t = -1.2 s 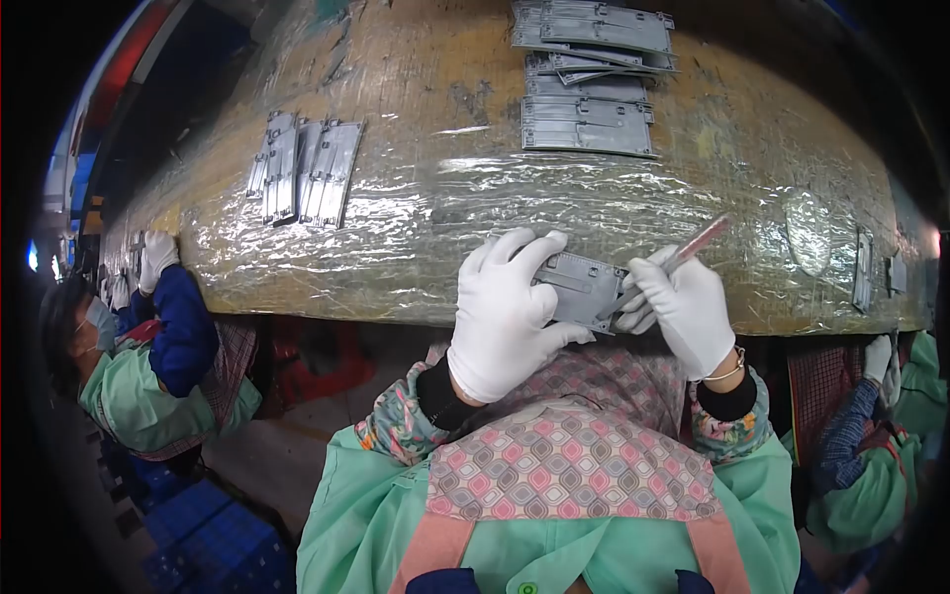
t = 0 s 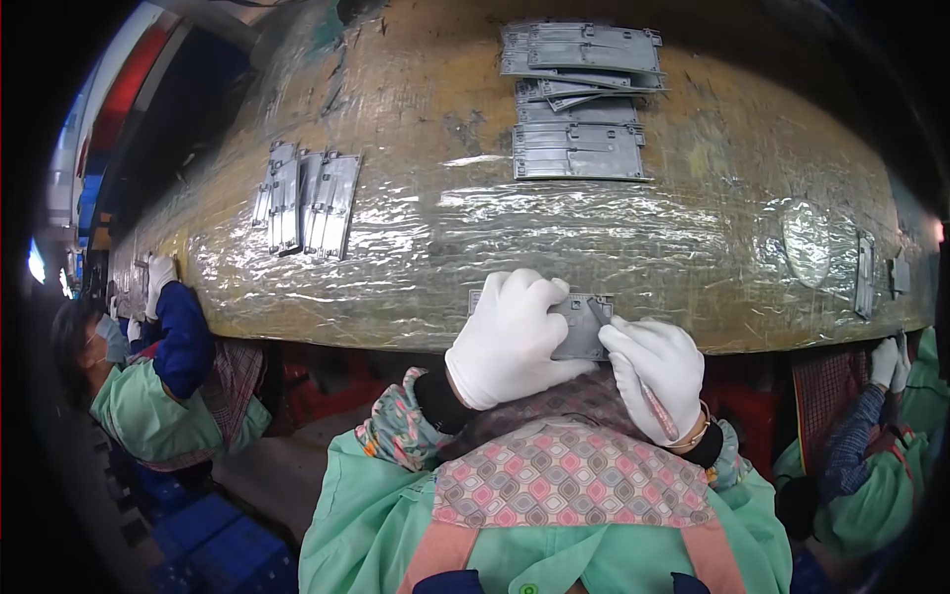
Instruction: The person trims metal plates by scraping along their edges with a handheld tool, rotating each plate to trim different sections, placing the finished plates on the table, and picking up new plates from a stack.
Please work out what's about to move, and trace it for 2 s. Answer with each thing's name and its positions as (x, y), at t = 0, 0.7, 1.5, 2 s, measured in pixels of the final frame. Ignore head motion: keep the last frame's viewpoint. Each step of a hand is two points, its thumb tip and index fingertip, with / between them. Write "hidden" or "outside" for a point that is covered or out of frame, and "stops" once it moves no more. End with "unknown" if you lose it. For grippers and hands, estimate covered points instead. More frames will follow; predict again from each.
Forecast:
gray metal plate: (552, 325) (550, 325) (609, 333) (610, 331)
scraping tool with reddish handle: (635, 371) (635, 374) (639, 356) (639, 351)
left hand: (575, 368)/(551, 334) (574, 373)/(552, 334) (582, 414)/(571, 374) (584, 407)/(560, 376)

